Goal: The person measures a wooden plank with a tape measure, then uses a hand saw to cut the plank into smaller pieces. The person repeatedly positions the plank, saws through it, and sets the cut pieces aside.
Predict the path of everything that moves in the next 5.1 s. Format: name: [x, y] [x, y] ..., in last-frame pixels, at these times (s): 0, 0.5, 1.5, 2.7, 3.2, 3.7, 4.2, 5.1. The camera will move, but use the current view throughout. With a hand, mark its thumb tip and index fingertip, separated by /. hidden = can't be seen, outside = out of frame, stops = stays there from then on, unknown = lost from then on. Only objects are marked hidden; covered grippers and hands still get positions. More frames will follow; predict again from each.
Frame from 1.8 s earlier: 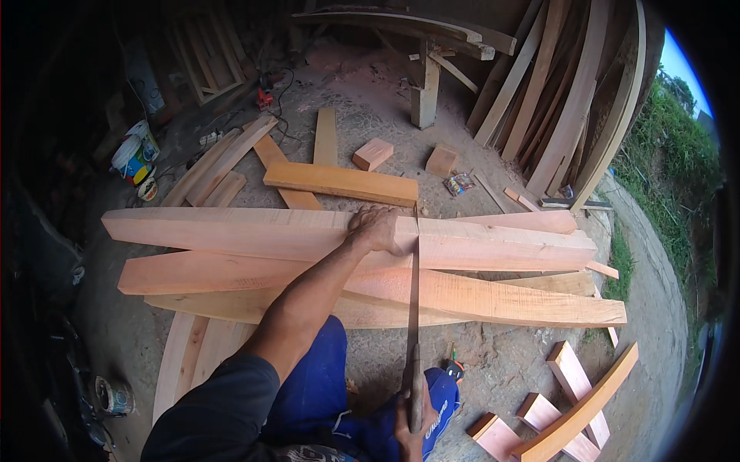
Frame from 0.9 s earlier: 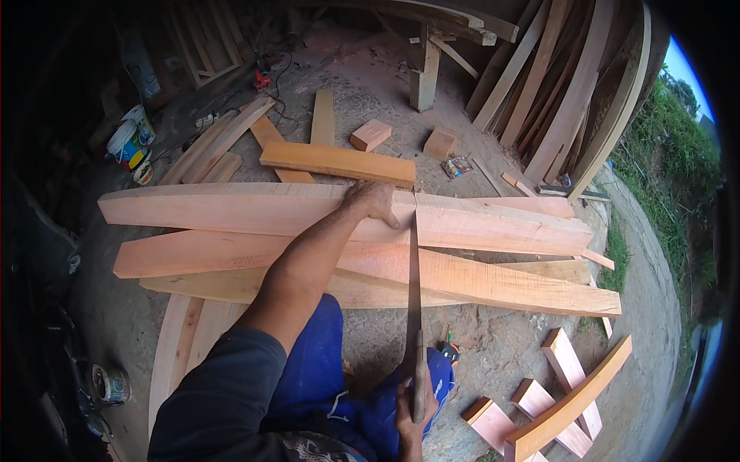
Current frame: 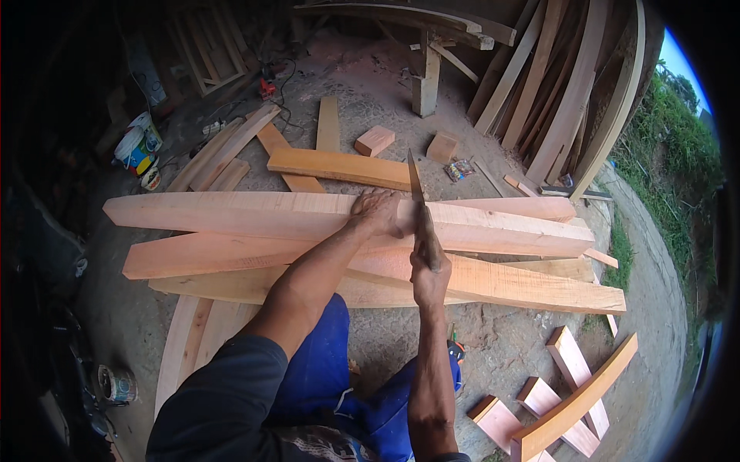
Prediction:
hand saw: [419, 208] [419, 204] [423, 244] [421, 215] [421, 218] [421, 240] [483, 281] [498, 384]
left hand: [398, 239]/[394, 195] [399, 237]/[395, 195] [401, 238]/[400, 192] [400, 238]/[396, 195] [401, 236]/[398, 190] [399, 234]/[400, 187] [395, 221]/[390, 188] [387, 247]/[394, 200]
right hand: [416, 265]/[418, 262] [418, 259]/[419, 251] [412, 308]/[424, 285] [416, 281]/[420, 269] [414, 283]/[420, 269] [416, 299]/[421, 287] [447, 363]/[476, 348] [446, 427]/[459, 411]

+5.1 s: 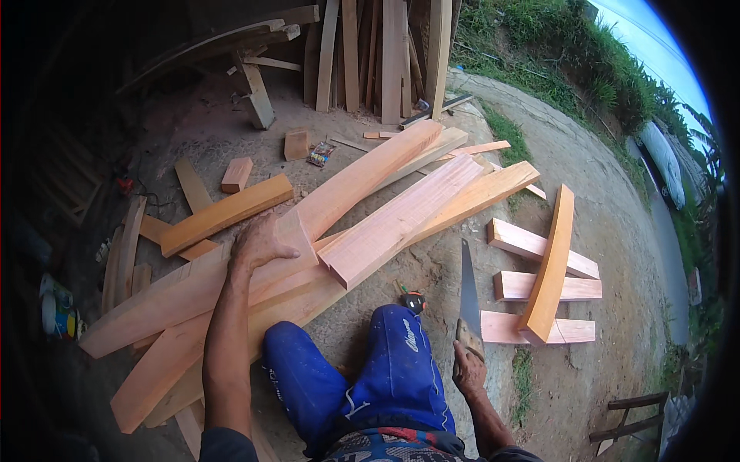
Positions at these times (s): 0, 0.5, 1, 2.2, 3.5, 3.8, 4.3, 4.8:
hand saw: [469, 300] [453, 292] hidden [448, 308] stops
curved pale pink plank: [199, 289] [146, 322] [138, 339] [268, 319] [548, 329] [555, 315] [556, 261] [556, 261]
left hand: [294, 256]/[275, 215] [315, 276]/[297, 237] [305, 339]/[305, 281] [247, 335]/[272, 312] [529, 364]/[516, 356] [504, 372]/[507, 348] [334, 293]/[315, 280] [358, 265]/[353, 267]
right hand: [457, 361]/[455, 343] [448, 349]/[439, 336] [222, 299]/[218, 269] [470, 388]/[439, 362] [479, 459]/[481, 459] [550, 390]/[532, 395] [469, 273]/[473, 263] [385, 308]/[392, 297]

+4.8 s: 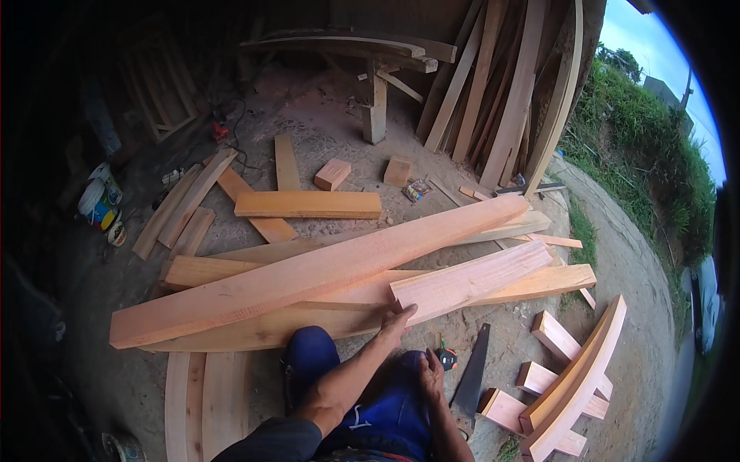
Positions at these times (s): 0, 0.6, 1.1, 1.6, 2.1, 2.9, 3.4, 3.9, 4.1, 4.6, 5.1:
short pink plank offcut: [472, 281] [401, 329] [312, 222] stops
long curved salmon-colored plank: [330, 266] [330, 266] [330, 266] [287, 282] [304, 279] [331, 279] [304, 304] [276, 318] [279, 328] [318, 326] [352, 308]
left hand: [416, 306]/[409, 306] [314, 386]/[311, 371] [218, 273]/[228, 262] [260, 288]/[243, 277] [242, 285]/[226, 282] [235, 310]/[218, 301] [243, 340]/[223, 307] [248, 342]/[231, 320] [239, 346]/[235, 331] [246, 367]/[234, 349] [235, 357]/[223, 344]
right hand: [422, 354]/[430, 346] [442, 311]/[426, 300] [350, 248]/[358, 230] [385, 359]/[384, 351] [347, 251]/[354, 237] [346, 257]/[353, 253] [360, 297]/[364, 262] [366, 299]/[375, 263] [383, 308]/[384, 278] [386, 318]/[376, 299] [375, 324]/[367, 301]

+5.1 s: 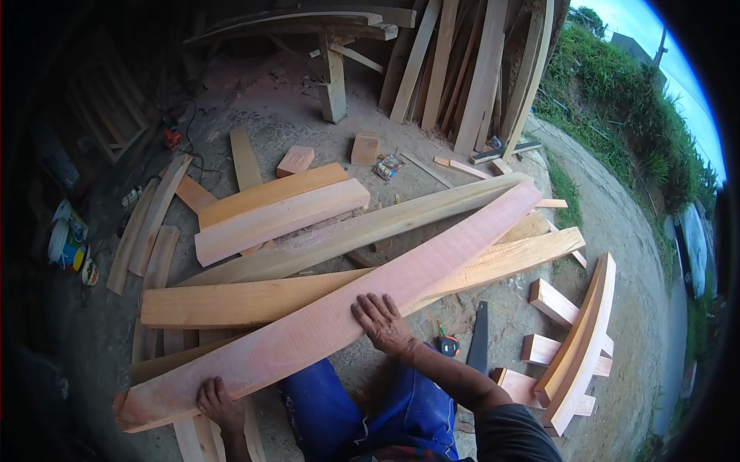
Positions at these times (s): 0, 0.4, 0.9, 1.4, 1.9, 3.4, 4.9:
long curved salmon-colored plank: [341, 314] [336, 317] [343, 316] [335, 297] [369, 298] [387, 288] [383, 278]
left hand: [231, 389]/[215, 379] [208, 366]/[191, 359] [221, 368]/[209, 359] [212, 344]/[186, 314] [216, 346]/[188, 313] [256, 325]/[242, 292] [240, 327]/[224, 293]
right hand: [369, 327]/[355, 305] [365, 330]/[351, 305] [368, 332]/[349, 314] [360, 334]/[360, 305] [448, 359]/[460, 343] [438, 297]/[444, 259] [425, 291]/[407, 251]

